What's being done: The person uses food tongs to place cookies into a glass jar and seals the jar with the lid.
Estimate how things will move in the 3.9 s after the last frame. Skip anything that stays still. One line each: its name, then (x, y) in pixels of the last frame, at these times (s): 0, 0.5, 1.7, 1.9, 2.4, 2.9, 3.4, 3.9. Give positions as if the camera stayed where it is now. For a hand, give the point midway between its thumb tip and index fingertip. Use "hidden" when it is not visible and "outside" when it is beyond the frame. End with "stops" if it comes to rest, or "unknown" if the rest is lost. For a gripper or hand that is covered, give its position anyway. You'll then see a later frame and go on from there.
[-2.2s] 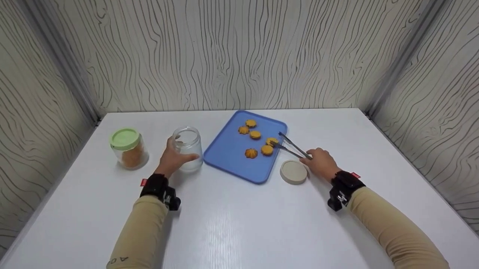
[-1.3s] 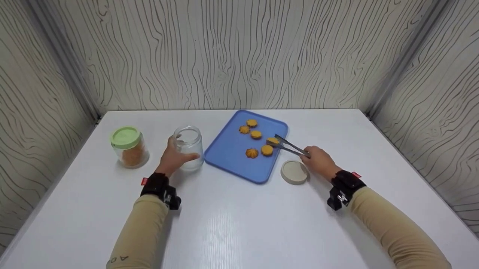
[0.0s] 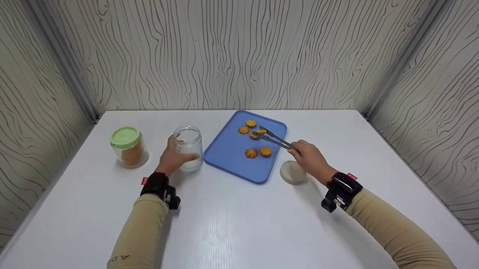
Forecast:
metal food tongs: (277, 140) (269, 137) (227, 133) (223, 133) (216, 134) (232, 135) (248, 140) (263, 143)
round yellow cookie: (260, 132) (251, 126) (207, 124) (203, 125) (191, 139) (193, 162) stops
right hand: (295, 157) (286, 153) (246, 149) (243, 150) (236, 151) (249, 152) (265, 155) (279, 158)

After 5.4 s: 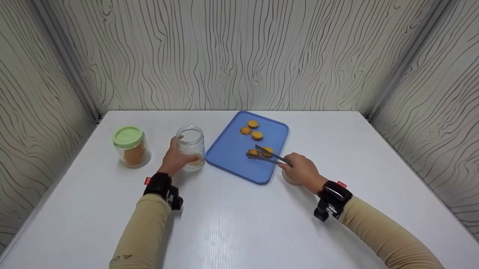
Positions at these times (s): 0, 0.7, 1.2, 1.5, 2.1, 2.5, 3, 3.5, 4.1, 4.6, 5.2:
metal food tongs: (273, 158) (274, 158) (274, 152) (274, 147) (273, 142) (272, 140) (268, 139) (257, 137) (246, 135) (238, 136) (225, 137)
fluted golden-brown cookie: (252, 153) (253, 153) (254, 144) (254, 138) (253, 132) (251, 130) (245, 127) (234, 125) (223, 124) (215, 126) (202, 128)
right hand: (287, 172) (287, 173) (289, 168) (290, 164) (291, 159) (290, 157) (284, 155) (274, 154) (265, 152) (257, 151) (244, 153)

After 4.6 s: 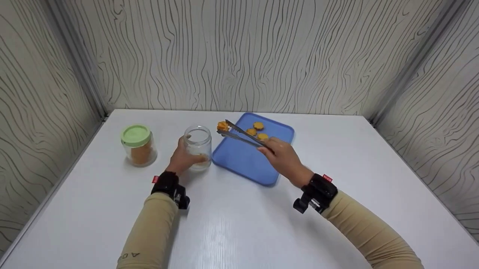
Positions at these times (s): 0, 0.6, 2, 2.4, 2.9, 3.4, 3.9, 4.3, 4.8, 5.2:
metal food tongs: (245, 137) (233, 138) (265, 150) (280, 149) (286, 152) (291, 154) (293, 158) stops
fluted golden-brown cookie: (222, 126) (210, 128) (197, 163) stops
right hand: (264, 153) (252, 154) (279, 165) (296, 166) (302, 169) (305, 170) (307, 173) stops

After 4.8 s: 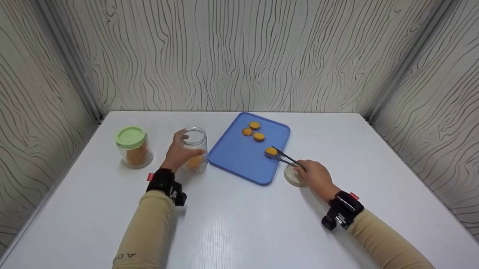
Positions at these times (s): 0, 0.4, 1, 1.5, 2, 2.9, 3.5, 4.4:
metal food tongs: (289, 160) (288, 158) (288, 157) (289, 158) (290, 155) (288, 153) (285, 150) (276, 144)
round yellow cookie: (271, 152) (270, 149) (269, 148) (270, 149) (272, 145) (269, 142) (267, 139) (258, 133)
right hand: (300, 174) (301, 172) (301, 172) (303, 172) (305, 170) (303, 168) (301, 165) (293, 160)

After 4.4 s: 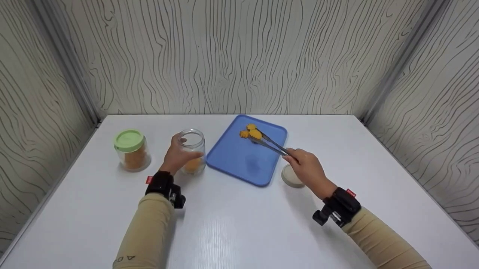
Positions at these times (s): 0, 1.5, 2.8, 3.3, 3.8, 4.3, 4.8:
metal food tongs: (273, 146) (258, 144) (224, 144) (215, 142) (213, 140) (229, 141) (240, 143)
round yellow cookie: (255, 134) (238, 133) (203, 134) (194, 133) hidden hidden hidden
right hand: (290, 161) (274, 159) (242, 158) (233, 155) (232, 154) (244, 155) (256, 156)

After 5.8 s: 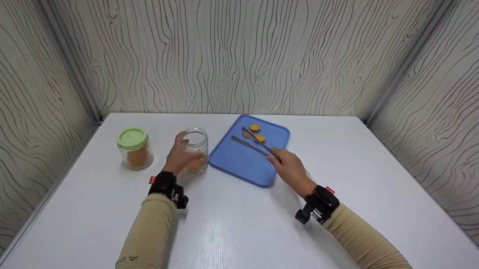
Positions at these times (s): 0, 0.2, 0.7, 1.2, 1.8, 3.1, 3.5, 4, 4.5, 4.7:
metal food tongs: (258, 146) (262, 146) (270, 145) (276, 146) (274, 146) (272, 147) (272, 147) (275, 147) stops
right hand: (273, 160) (276, 160) (285, 160) (289, 163) (286, 163) (284, 164) (284, 164) (287, 162) stops

